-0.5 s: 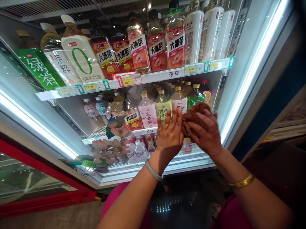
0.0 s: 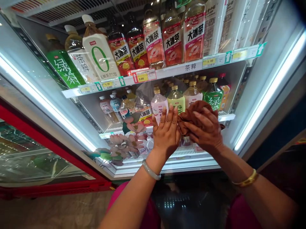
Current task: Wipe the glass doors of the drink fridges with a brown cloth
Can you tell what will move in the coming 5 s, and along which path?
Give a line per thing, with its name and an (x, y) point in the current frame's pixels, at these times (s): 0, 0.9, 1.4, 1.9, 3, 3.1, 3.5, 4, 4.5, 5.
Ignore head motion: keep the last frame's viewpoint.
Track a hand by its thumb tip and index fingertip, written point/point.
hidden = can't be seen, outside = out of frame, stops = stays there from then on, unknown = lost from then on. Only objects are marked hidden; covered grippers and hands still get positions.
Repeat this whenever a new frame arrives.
brown cloth: (195, 117) (176, 121) (153, 122) (139, 112) (94, 114) (92, 118) (82, 114) (75, 120) (57, 125) (72, 136)
left hand: (175, 126)/(175, 108) (152, 130)/(148, 114) (140, 132)/(132, 117) (132, 131)/(119, 117) (96, 132)/(72, 122) (90, 133)/(69, 123) (87, 137)/(71, 123) (86, 139)/(69, 124) (74, 143)/(47, 132) (64, 145)/(49, 136)
right hand: (188, 128)/(186, 123) (171, 131)/(168, 127) (148, 135)/(143, 131) (136, 128)/(127, 120) (93, 130)/(81, 124) (90, 134)/(82, 131) (83, 129)/(74, 124) (79, 132)/(65, 129) (62, 139)/(49, 138) (74, 148)/(64, 148)

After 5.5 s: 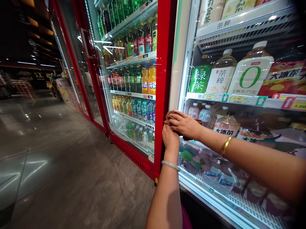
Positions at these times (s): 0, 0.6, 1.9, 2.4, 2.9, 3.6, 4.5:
brown cloth: (172, 119) (173, 113) hidden (192, 2) outside outside outside
left hand: (172, 129)/(168, 121) (178, 130)/(175, 118) (178, 78)/(170, 61) (189, 7)/outside outside outside outside

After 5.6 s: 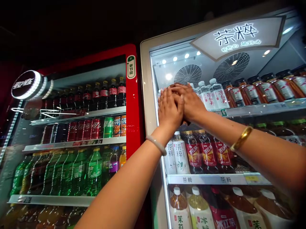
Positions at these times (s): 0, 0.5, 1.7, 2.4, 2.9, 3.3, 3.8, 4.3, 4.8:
brown cloth: (180, 95) (195, 86) (247, 94) (238, 83) (246, 74) (248, 80) (259, 69) (255, 75) (281, 67)
left hand: (184, 98)/(170, 90) (189, 84)/(181, 78) (233, 96)/(232, 76) (231, 82)/(223, 71) (238, 86)/(226, 74) (234, 90)/(226, 76) (244, 91)/(239, 75) (244, 90)/(238, 76) (258, 87)/(249, 71)
right hand: (173, 101)/(167, 95) (189, 91)/(185, 85) (234, 99)/(230, 85) (233, 86)/(227, 82) (246, 79)/(239, 74) (246, 82)/(239, 79) (259, 73)/(250, 70) (255, 76)/(247, 73) (273, 73)/(270, 67)

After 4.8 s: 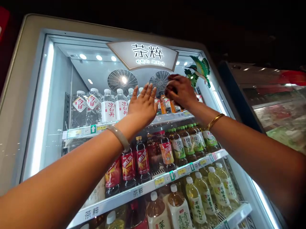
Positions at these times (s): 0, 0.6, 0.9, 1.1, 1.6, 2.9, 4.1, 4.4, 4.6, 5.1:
brown cloth: (173, 89) (208, 91) (201, 87) (223, 97) (226, 106) (241, 135) (216, 131) (197, 136) (210, 144) (183, 163)
left hand: (158, 102)/(155, 88) (184, 96)/(180, 82) (194, 97)/(186, 85) (198, 98)/(196, 85) (216, 112)/(209, 100) (228, 137)/(222, 123) (191, 145)/(186, 127) (182, 151)/(178, 132) (177, 154)/(172, 135) (145, 167)/(140, 144)
right hand: (170, 93)/(169, 88) (201, 94)/(200, 88) (200, 95)/(196, 90) (219, 96)/(217, 90) (223, 105)/(221, 98) (236, 137)/(231, 128) (208, 138)/(208, 127) (193, 147)/(190, 137) (195, 151)/(197, 139) (172, 168)/(171, 157)

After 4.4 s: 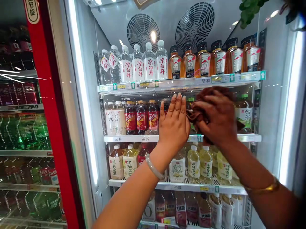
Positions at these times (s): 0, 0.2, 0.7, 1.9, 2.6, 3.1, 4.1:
brown cloth: (210, 107) (225, 118) (181, 128) (127, 125) (108, 137) (94, 151) (88, 169)
silver-framed glass fridge door: (177, 139) (177, 139) (177, 139) (177, 139) (177, 139) (177, 139) (158, 164)
left hand: (185, 118)/(185, 98) (177, 120)/(177, 100) (147, 122)/(143, 103) (115, 136)/(112, 120) (95, 152)/(91, 135) (80, 162)/(74, 145) (77, 188)/(82, 164)
right hand: (201, 118)/(201, 106) (202, 123)/(209, 111) (170, 130)/(170, 120) (124, 136)/(116, 126) (99, 152)/(92, 144) (82, 162)/(77, 156) (80, 178)/(77, 174)

